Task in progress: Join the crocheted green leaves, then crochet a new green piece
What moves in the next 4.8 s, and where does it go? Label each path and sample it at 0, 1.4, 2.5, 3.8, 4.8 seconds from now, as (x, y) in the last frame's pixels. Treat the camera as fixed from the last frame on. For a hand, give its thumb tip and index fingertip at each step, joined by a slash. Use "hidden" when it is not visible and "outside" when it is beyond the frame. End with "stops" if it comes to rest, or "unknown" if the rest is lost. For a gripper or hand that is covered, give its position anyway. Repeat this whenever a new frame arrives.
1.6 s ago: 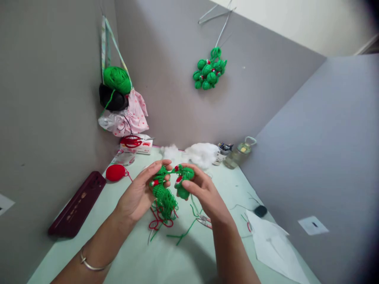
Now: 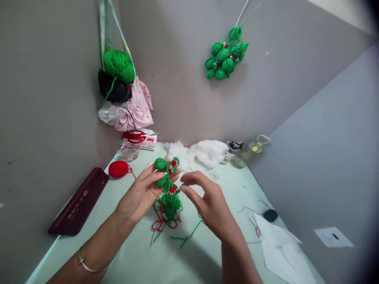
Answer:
green crocheted leaf piece with red and white trim: (166, 175) (190, 185) (208, 180) (204, 184) (195, 184)
left hand: (166, 171)/(168, 163) (194, 201)/(199, 193) (193, 207)/(191, 178) (194, 203)/(191, 190) (184, 194)/(186, 192)
right hand: (184, 184)/(182, 183) (206, 168)/(208, 170) (225, 164)/(221, 166) (216, 161)/(218, 164) (201, 166)/(202, 169)

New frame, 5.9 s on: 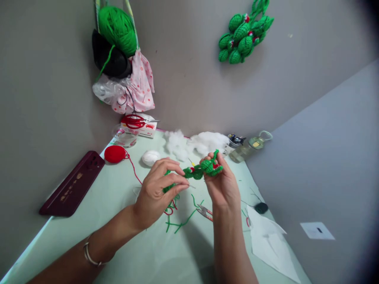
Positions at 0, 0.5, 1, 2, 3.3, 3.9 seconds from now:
green crocheted leaf piece with red and white trim: (201, 168) (211, 173) (206, 169) (204, 169) (203, 169) (241, 131)
left hand: (185, 183)/(190, 186) (186, 180)/(184, 168) (189, 178)/(190, 173) (183, 175)/(185, 172) (180, 173)/(172, 179) (171, 160)/(166, 165)
right hand: (217, 151)/(216, 155) (226, 151)/(227, 155) (224, 152)/(224, 155) (226, 152)/(225, 155) (228, 152)/(224, 157) (262, 94)/(258, 103)

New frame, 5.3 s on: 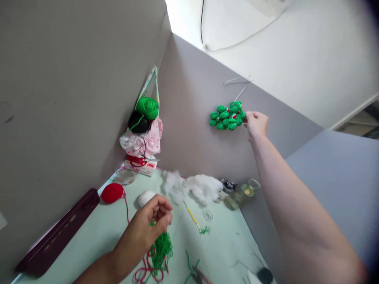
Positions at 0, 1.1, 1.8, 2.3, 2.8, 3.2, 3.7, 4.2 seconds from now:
tangle of green yarn: (160, 247) hidden (149, 198) (153, 202) (167, 230) (156, 283) (155, 279) (154, 279)
red-handled thread snips: (201, 277) outside (235, 266) (236, 250) (222, 233) (201, 216) (204, 209) (206, 209)
yellow crochet hook: (192, 215) (192, 215) (192, 215) (214, 230) (218, 233) (218, 233) (187, 208) (197, 207)
small tuft of white stuffing: (174, 186) (174, 186) (174, 186) (181, 195) (185, 204) (179, 197) (173, 189) (172, 192)
right hand: (246, 113)/(242, 115) outside (230, 262)/(229, 271) (228, 244)/(231, 254) (216, 233)/(218, 233) (195, 211)/(196, 213) (194, 208)/(197, 207) (198, 213)/(201, 216)

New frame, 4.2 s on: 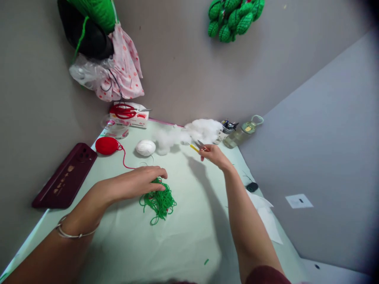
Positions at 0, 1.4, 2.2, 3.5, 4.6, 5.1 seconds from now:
tangle of green yarn: (159, 200) (159, 198) (159, 198) (159, 198) (158, 188) (177, 156)
red-handled thread snips: (202, 147) (189, 171) (197, 187) (241, 172) (174, 196) (201, 152)
yellow crochet hook: (195, 148) (166, 153) (150, 145) (154, 150) hidden hidden
white paper tissue: (265, 216) (265, 216) (265, 216) (233, 175) (172, 215) (195, 164)
small tuft of white stuffing: (169, 140) (167, 166) (170, 128) stops
left hand: (163, 187)/(165, 183) (158, 143)/(162, 147) (141, 134)/(146, 137) (145, 137)/(150, 141) (164, 161)/(159, 177) (153, 149)/(149, 163)
right hand: (196, 153)/(199, 155) (180, 168)/(179, 177) (194, 185)/(192, 190) (239, 174)/(237, 166) (175, 196)/(172, 194) unknown

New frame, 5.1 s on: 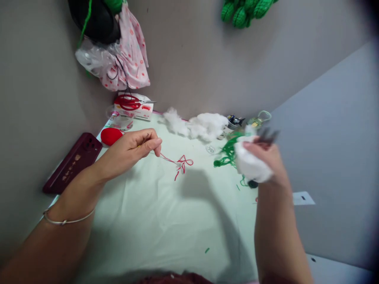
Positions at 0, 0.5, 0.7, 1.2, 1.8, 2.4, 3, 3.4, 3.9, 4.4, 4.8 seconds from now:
tangle of green yarn: (183, 149) (200, 121) (189, 142) (189, 142) (189, 142) (189, 142) (189, 142) (188, 142) (192, 144) (192, 144) (191, 141)
red-handled thread snips: (210, 143) (235, 107) (244, 126) (253, 176) (272, 191) (251, 200) (256, 199) stops
yellow crochet hook: hidden hidden hidden hidden hidden (180, 183) (191, 167) (191, 155) (217, 148) (223, 147) (244, 145)
white paper tissue: (205, 154) (222, 119) (222, 138) (241, 179) (263, 196) (247, 197) (258, 195) stops
left hand: (162, 139)/(158, 154) (161, 138)/(158, 152) (159, 136)/(156, 150) (162, 139)/(159, 153) (176, 150)/(171, 163) (189, 158)/(191, 168) (188, 154)/(195, 157) (167, 139)/(167, 143) (178, 147)/(178, 150) (185, 157)/(182, 160) (155, 129)/(153, 133)

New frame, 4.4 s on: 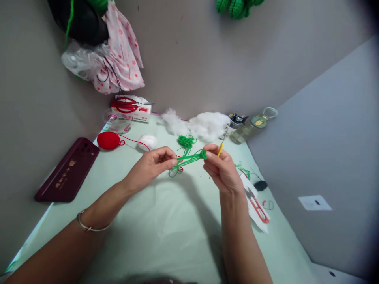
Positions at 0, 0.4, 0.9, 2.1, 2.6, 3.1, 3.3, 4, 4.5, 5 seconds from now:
yellow crochet hook: (220, 150) (244, 146) (217, 154) (194, 164) (210, 160) (197, 163) (201, 160) (201, 161) (211, 161) (224, 173)
left hand: (179, 161)/(176, 165) (146, 133)/(145, 137) (176, 156)/(177, 151) (182, 156)/(190, 158) (180, 156)/(180, 160) (182, 157)/(185, 157) (184, 161)/(185, 161) (182, 163)/(185, 162) (180, 157)/(177, 161) (179, 155)/(176, 159)
right hand: (204, 153)/(205, 151) (229, 145)/(232, 144) (202, 156)/(200, 156) (177, 165)/(177, 169) (196, 158)/(196, 166) (180, 168)/(184, 170) (186, 161)/(189, 164) (182, 160)/(185, 164) (211, 148)/(193, 157) (198, 164)/(193, 164)

